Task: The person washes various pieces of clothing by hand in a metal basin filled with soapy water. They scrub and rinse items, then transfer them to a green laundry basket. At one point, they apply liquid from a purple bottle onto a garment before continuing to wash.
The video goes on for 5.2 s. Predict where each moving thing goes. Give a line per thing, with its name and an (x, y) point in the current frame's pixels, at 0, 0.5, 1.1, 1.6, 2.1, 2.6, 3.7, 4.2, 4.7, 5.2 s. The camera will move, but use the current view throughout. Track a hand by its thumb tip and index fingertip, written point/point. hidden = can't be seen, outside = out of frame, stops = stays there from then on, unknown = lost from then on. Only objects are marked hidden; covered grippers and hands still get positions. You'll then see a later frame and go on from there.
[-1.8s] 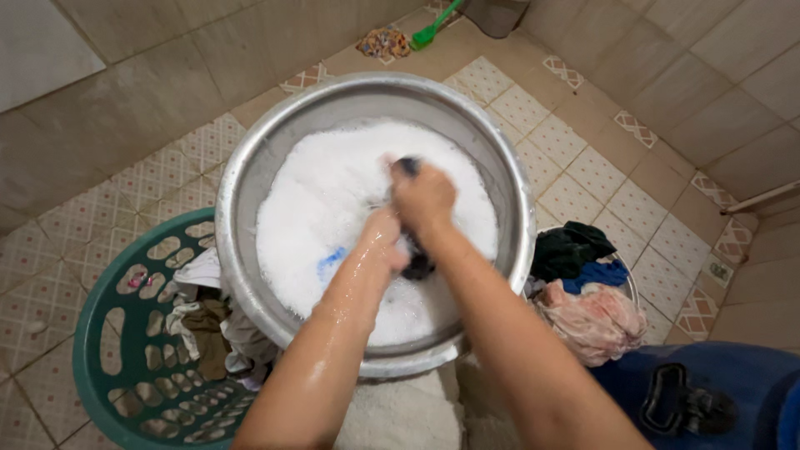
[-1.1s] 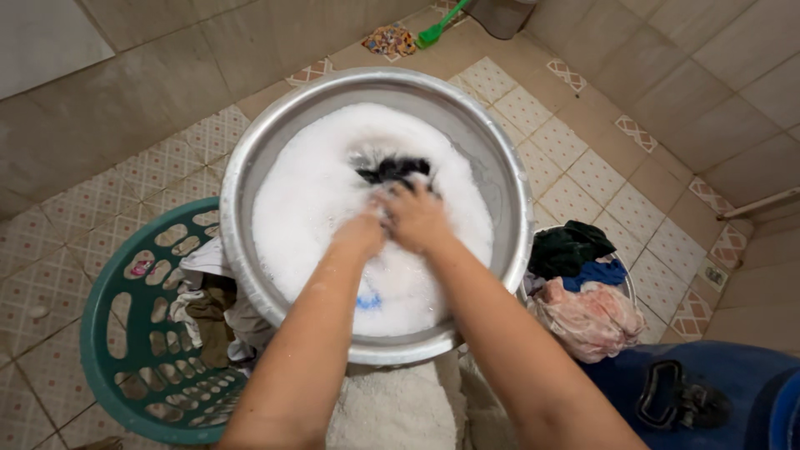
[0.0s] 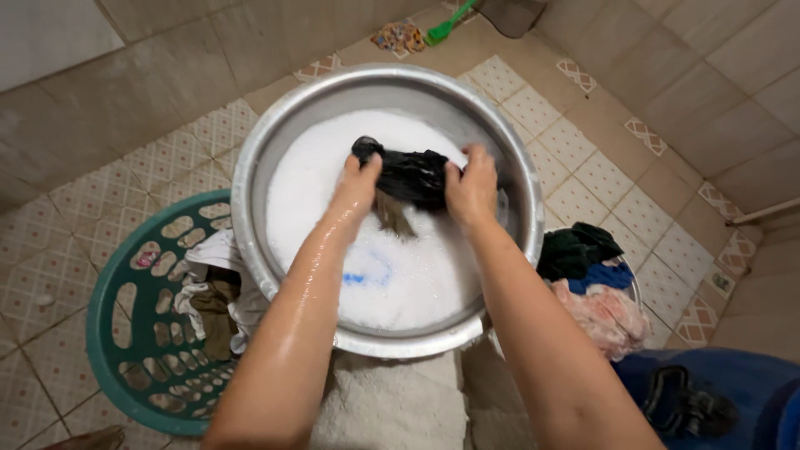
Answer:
black garment: (408, 174) (425, 155) (444, 175) (489, 217) (607, 273) stops
lilac underwear: hidden hidden hidden hidden hidden (415, 160) (438, 153) (441, 216) (404, 204) (421, 197)
left hand: (381, 164)/(370, 160) (432, 184)/(414, 130) (439, 164)/(428, 169) (488, 183)/(490, 201) (395, 236)/(397, 220) (390, 130)/(396, 119) (347, 139)/(339, 145) (427, 201)/(446, 164) (354, 148)/(382, 138) (426, 194)/(441, 199)
right hand: (450, 160)/(462, 148) (434, 172)/(433, 149) (455, 156)/(449, 170) (509, 185)/(511, 184) (567, 275)/(589, 257) (447, 195)/(442, 188) (516, 133)/(495, 153) (487, 151)/(470, 155) (465, 247)/(452, 214) (394, 190)/(405, 206)

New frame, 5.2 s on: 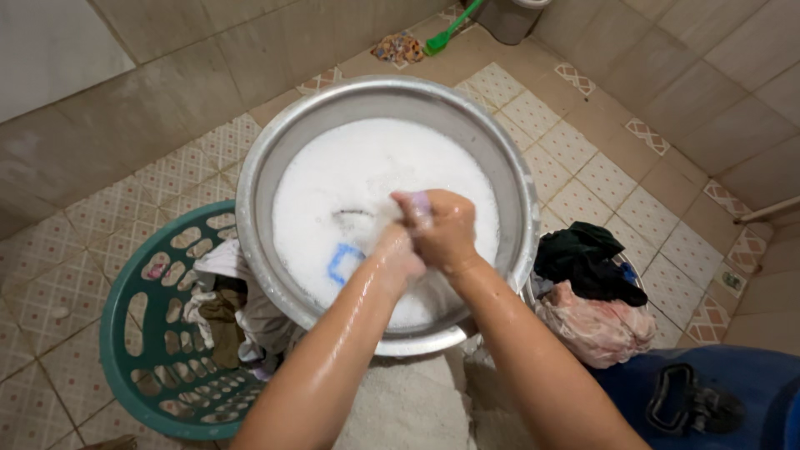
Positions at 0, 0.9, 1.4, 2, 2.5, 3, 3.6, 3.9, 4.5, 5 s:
lilac underwear: (419, 206) (410, 215) (395, 213) (423, 209) (458, 174) (468, 195) (596, 203) (598, 279) stops
olive brown sock: hidden hidden hidden hidden hidden hidden hidden hidden (387, 208) (393, 191)
left hand: (424, 204)/(439, 208) (394, 189)/(404, 194) (400, 195)/(423, 201) (402, 218)/(398, 214) (434, 150)/(445, 157) (472, 195)/(465, 195) (426, 240)/(419, 198) (408, 249)/(407, 244) (348, 144)/(365, 148) (409, 189)/(423, 195)
right hand: (391, 201)/(402, 216) (432, 233)/(437, 222) (383, 192)/(403, 208) (432, 238)/(443, 219) (454, 198)/(453, 169) (430, 220)/(429, 202) (595, 230)/(623, 222) (589, 298)/(597, 279) (418, 223)/(417, 208) (371, 198)/(382, 205)

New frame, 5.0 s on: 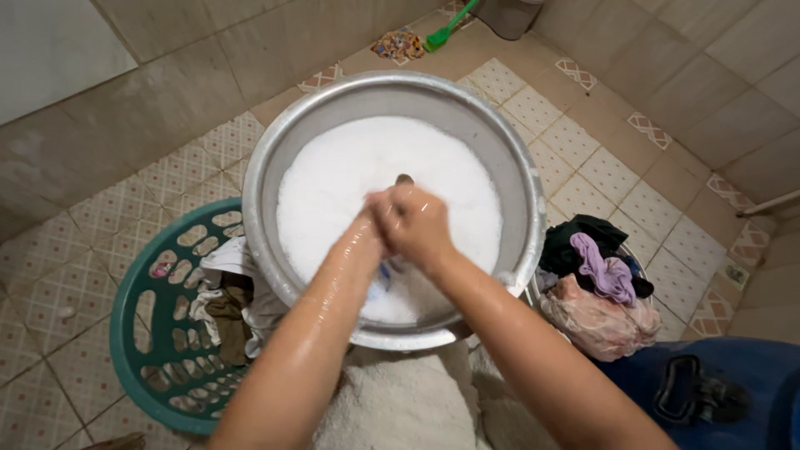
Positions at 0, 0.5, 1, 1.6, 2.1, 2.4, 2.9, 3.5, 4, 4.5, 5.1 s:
olive brown sock: (404, 185) (413, 220) (419, 246) (419, 196) (519, 182) (639, 235) (607, 271) stops
olive brown sock: (229, 319) (229, 319) (229, 319) (229, 319) (229, 319) (229, 319) (229, 319) (247, 298) (187, 267) (402, 210) (409, 215)
left hand: (420, 183)/(433, 188) (392, 245)/(381, 219) (407, 251)/(404, 217) (404, 177)/(413, 185) (327, 187)/(315, 163) (234, 231)/(229, 224) (220, 242)/(220, 248) (278, 279)/(263, 278) (254, 243)/(242, 241) (401, 213)/(379, 175) (390, 212)/(391, 212)
right hand: (382, 193)/(392, 200) (454, 246)/(438, 202) (424, 251)/(416, 241) (421, 183)/(415, 186) (559, 153)/(551, 164) (665, 227)/(679, 228) (578, 195)/(589, 179) (383, 267)/(375, 246) (301, 290)/(297, 217) (441, 178)/(457, 139) (438, 232)/(433, 207)

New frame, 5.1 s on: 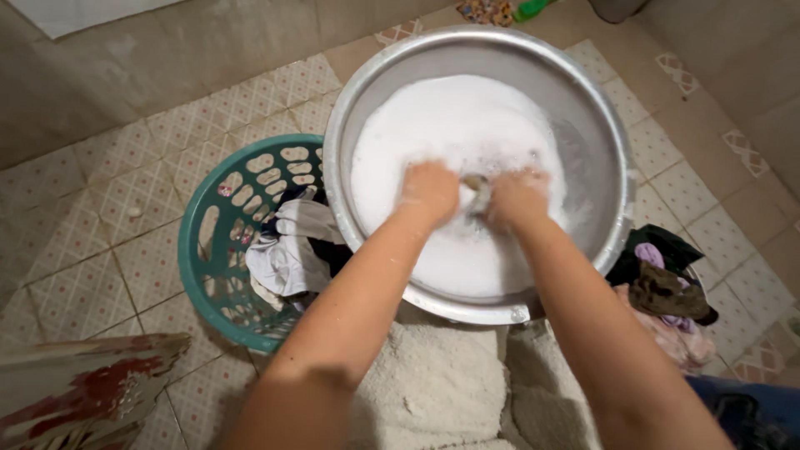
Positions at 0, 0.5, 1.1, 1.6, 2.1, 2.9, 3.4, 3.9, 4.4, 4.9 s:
olive brown sock: (475, 194) (443, 217) (482, 204) (496, 182) (496, 182) (496, 182) (496, 182) (492, 189) (489, 194) (507, 198)
large metal basin: (479, 175) (479, 175) (479, 175) (491, 170) (486, 168) (497, 174) (519, 213) (491, 191) stops
left hand: (452, 188)/(453, 188) (462, 153)/(496, 155) (489, 153)/(478, 159) (369, 131)/(354, 92) (370, 109)/(359, 78) (372, 138)/(353, 97) (390, 180)/(366, 135) (441, 212)/(456, 174) (476, 148)/(487, 158) (500, 168)/(509, 171)
right hand: (494, 219)/(493, 193) (434, 172)/(455, 191) (497, 175)/(509, 167) (533, 219)/(532, 207) (568, 184)/(571, 171) (540, 225)/(533, 220) (691, 257)/(696, 248) (474, 199)/(489, 178) (498, 179)/(502, 170) (548, 181)/(559, 189)

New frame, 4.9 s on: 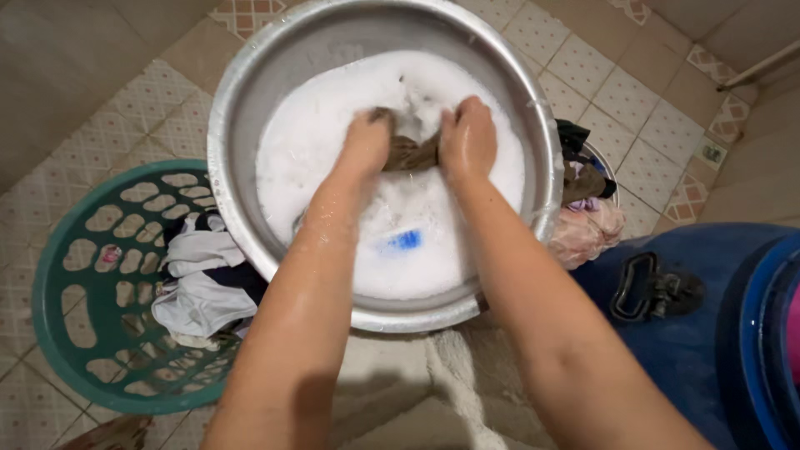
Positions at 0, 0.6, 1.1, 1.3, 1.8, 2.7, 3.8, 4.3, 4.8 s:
olive brown sock: (410, 149) (387, 141) (382, 152) (395, 174) (398, 127) (585, 203) stops
cream garment: (194, 339) (194, 339) (194, 339) (194, 339) (194, 339) (194, 339) hidden hidden (242, 322)
white and navy garment: (209, 278) (209, 278) (209, 278) (209, 278) (209, 278) (209, 278) (173, 251) (198, 269) (174, 277)
left hand: (390, 119)/(403, 117) (363, 128)/(395, 125) (371, 140)/(367, 139) (402, 149)/(392, 159) (373, 104)/(387, 124) (367, 180)/(363, 163) (169, 228)/(173, 212) (216, 290)/(188, 302) (227, 287)/(224, 294)
right hand: (444, 114)/(459, 117) (384, 141)/(382, 140) (375, 164)/(394, 148) (374, 160)/(372, 154) (387, 106)/(387, 132) (435, 136)/(442, 90) (382, 208)/(391, 209) (392, 212)/(403, 211) (393, 214)/(402, 214)

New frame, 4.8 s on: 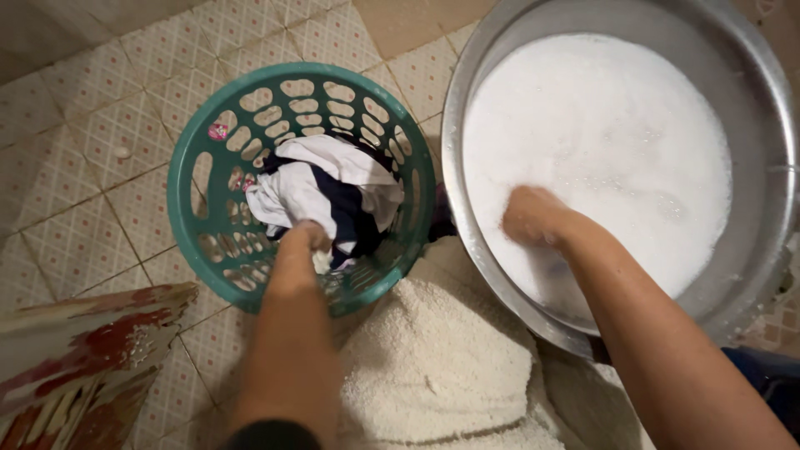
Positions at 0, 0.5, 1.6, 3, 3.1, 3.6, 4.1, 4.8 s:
cream garment: (321, 259) (467, 122) (499, 188) (503, 202) (503, 204) (504, 208) (502, 218) (541, 221)
white and navy garment: (325, 194) (325, 194) (325, 194) (355, 211) (347, 211) (363, 211) (344, 210) (344, 210)
left hand: (313, 217)/(305, 221) (558, 203)/(624, 126) (340, 185)/(301, 160) (357, 220)/(355, 208) (345, 218)/(343, 216) (324, 189)/(326, 192) (284, 205)/(273, 204) (297, 245)/(283, 227)
right hand: (518, 226)/(525, 229) (572, 158)/(540, 147) (532, 208)/(533, 210) (541, 217)/(544, 220) (538, 220)/(543, 222) (554, 233)/(553, 230) (546, 232)/(549, 236) (576, 205)/(562, 191)

